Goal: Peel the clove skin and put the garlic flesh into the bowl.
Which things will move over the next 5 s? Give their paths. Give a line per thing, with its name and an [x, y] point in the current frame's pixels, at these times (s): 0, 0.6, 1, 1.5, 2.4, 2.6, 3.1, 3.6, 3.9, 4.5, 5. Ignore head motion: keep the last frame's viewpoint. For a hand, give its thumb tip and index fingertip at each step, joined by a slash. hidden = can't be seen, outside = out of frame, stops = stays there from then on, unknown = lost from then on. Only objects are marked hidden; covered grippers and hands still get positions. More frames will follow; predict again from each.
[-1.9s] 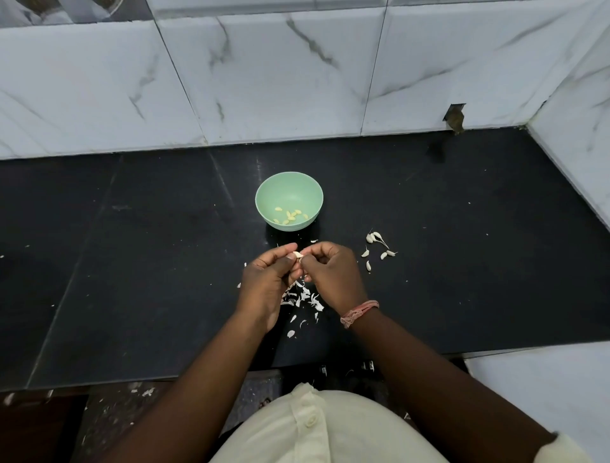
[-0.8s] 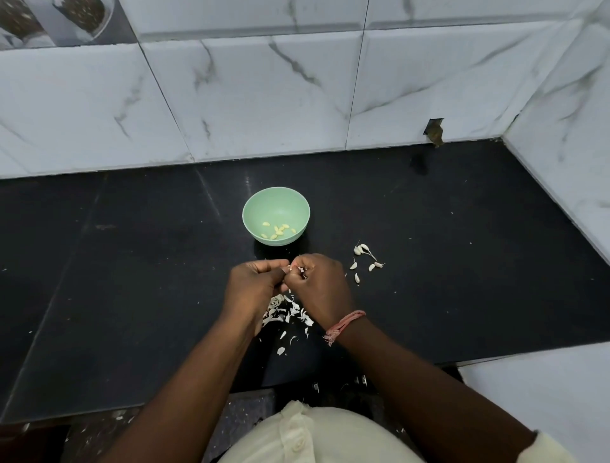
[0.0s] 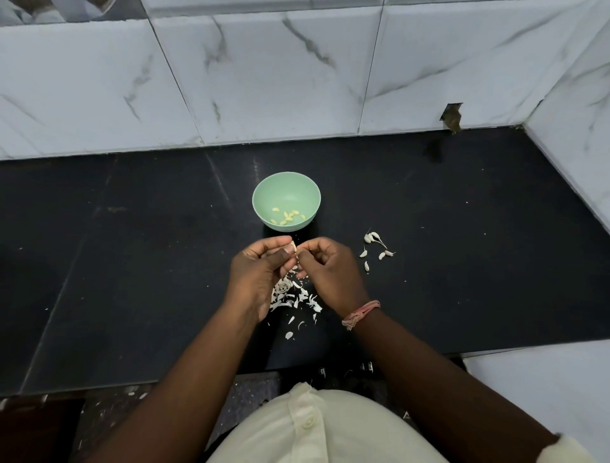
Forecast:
right hand: [303, 251]/[298, 254] [299, 250]/[296, 250] [301, 251]/[294, 254] [300, 252]/[294, 255] [300, 258]/[295, 262] [298, 262]/[296, 262] [302, 254]/[298, 257] [298, 254]/[294, 251] stops

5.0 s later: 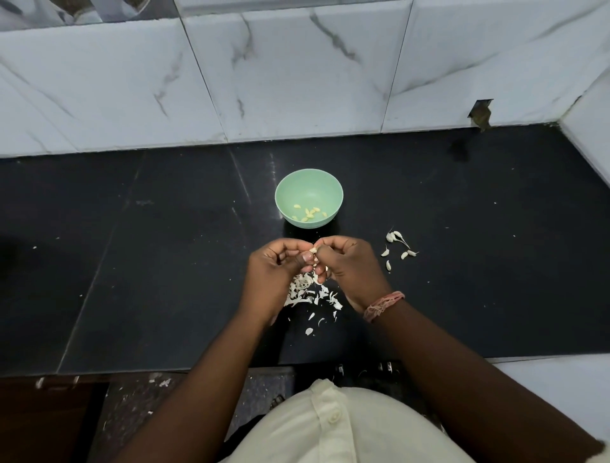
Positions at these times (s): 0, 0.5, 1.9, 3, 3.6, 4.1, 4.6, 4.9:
small garlic clove: [313, 251] [298, 248] [304, 248] [305, 248] [308, 246] [310, 246] [313, 246] [309, 243]
left hand: [309, 256]/[311, 250] [297, 251]/[303, 246] [301, 253]/[302, 246] [303, 255]/[307, 248] [301, 248]/[310, 248] [310, 252]/[309, 242] stops
right hand: [318, 253]/[311, 255] [329, 251]/[318, 249] [328, 255]/[317, 250] [332, 253]/[328, 256] [324, 244]/[313, 231] [323, 249]/[316, 245] [330, 250]/[321, 248] [330, 243]/[325, 240]

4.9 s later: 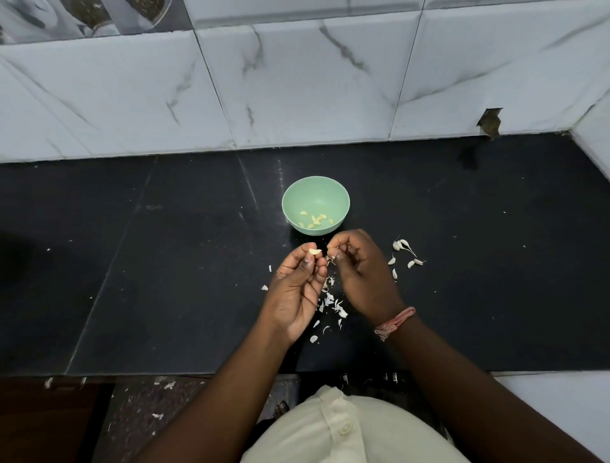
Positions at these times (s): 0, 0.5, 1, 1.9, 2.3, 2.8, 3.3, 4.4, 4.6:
small garlic clove: [315, 251] [317, 252] [322, 253] [314, 212] stops
small garlic clove: [392, 261] [392, 261] [392, 261] hidden hidden hidden [345, 287] hidden hidden
left hand: [315, 260]/[315, 247] [314, 257]/[317, 245] [320, 256]/[319, 245] [325, 265]/[336, 246] [329, 273]/[339, 261] [337, 282]/[341, 277] [333, 282]/[338, 277] [328, 287]/[336, 279] [325, 280]/[330, 276]
right hand: [336, 251]/[331, 249] [327, 254]/[321, 245] [330, 252]/[329, 254] [382, 263]/[376, 266] [386, 280]/[380, 283] [345, 284]/[337, 281] [353, 285]/[342, 289] [350, 281]/[339, 276] [348, 281]/[333, 274]

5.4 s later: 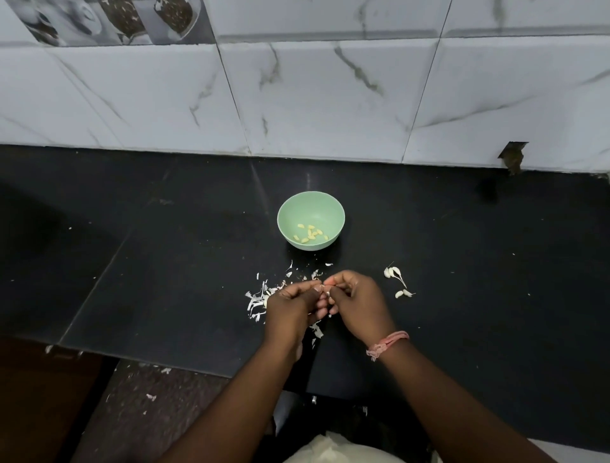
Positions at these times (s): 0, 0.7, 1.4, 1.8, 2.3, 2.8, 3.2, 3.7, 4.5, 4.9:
small garlic clove: [324, 290] [300, 283] [304, 283] [301, 284] [299, 286] [300, 288] [303, 286] [305, 281] [306, 277] [307, 275]
left hand: [320, 292]/[323, 288] [296, 286]/[300, 285] [301, 282]/[306, 284] [298, 288]/[302, 281] [296, 288]/[301, 281] [298, 288]/[301, 282] [299, 286]/[303, 282] [303, 283]/[307, 276] [303, 280]/[308, 271] [305, 278]/[309, 270]
right hand: [333, 290]/[326, 287] [312, 289]/[304, 286] [311, 285]/[308, 281] [325, 284]/[319, 275] [308, 287]/[304, 281] [307, 290]/[307, 294] [309, 292]/[307, 294] [307, 284]/[309, 290] [308, 279]/[309, 285] [312, 273]/[312, 277]

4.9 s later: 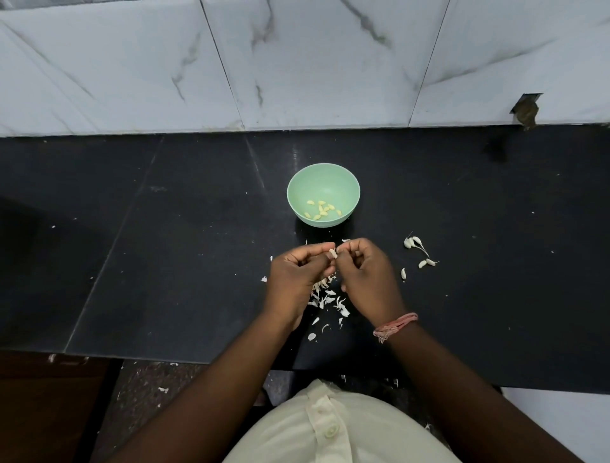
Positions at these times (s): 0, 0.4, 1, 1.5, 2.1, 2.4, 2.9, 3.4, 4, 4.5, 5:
small garlic clove: [333, 253] [332, 254] [334, 253] [335, 249] [332, 248] [328, 250] [328, 247] [322, 248] [323, 247] [328, 249] [326, 242]
left hand: [330, 256]/[333, 247] [327, 255]/[325, 242] [332, 259]/[328, 247] [326, 251]/[331, 239] [327, 253]/[329, 241] [326, 253]/[325, 244] [322, 247]/[331, 246] [321, 254]/[326, 238] [320, 249]/[317, 241] [323, 249]/[319, 240] [322, 243]/[314, 236]
right hand: [339, 250]/[337, 254] [334, 254]/[329, 248] [342, 252]/[335, 254] [341, 247]/[332, 248] [338, 249]/[330, 252] [333, 247]/[326, 252] [338, 246]/[332, 247] [351, 247]/[346, 242] [338, 244]/[333, 242] [334, 250]/[332, 257] [334, 245]/[324, 249]

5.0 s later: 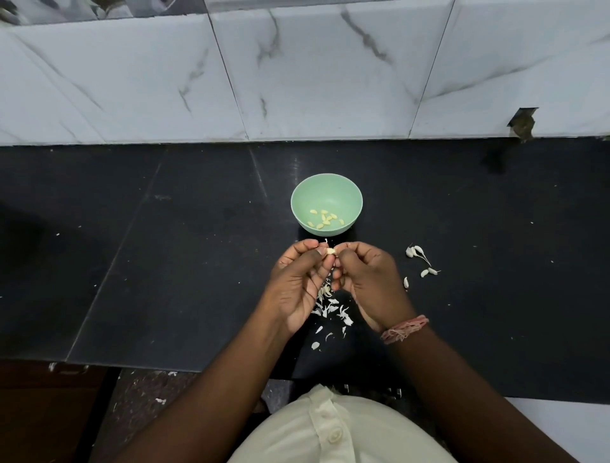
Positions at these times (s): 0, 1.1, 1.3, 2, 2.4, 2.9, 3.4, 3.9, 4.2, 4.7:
left hand: [326, 251]/[319, 245] [333, 251]/[338, 247] [328, 249]/[335, 244] [325, 248]/[328, 240] [325, 249]/[327, 240] [329, 253]/[331, 242] [329, 254]/[331, 246] [325, 248]/[329, 244] [330, 247]/[337, 244] [325, 250]/[328, 239]
right hand: [338, 254]/[329, 257] [341, 250]/[337, 260] [350, 247]/[343, 253] [358, 253]/[341, 254] [337, 246]/[334, 255] [335, 251]/[336, 258] [336, 253]/[336, 262] [355, 246]/[347, 253] [339, 242]/[335, 246] [334, 246]/[329, 248]

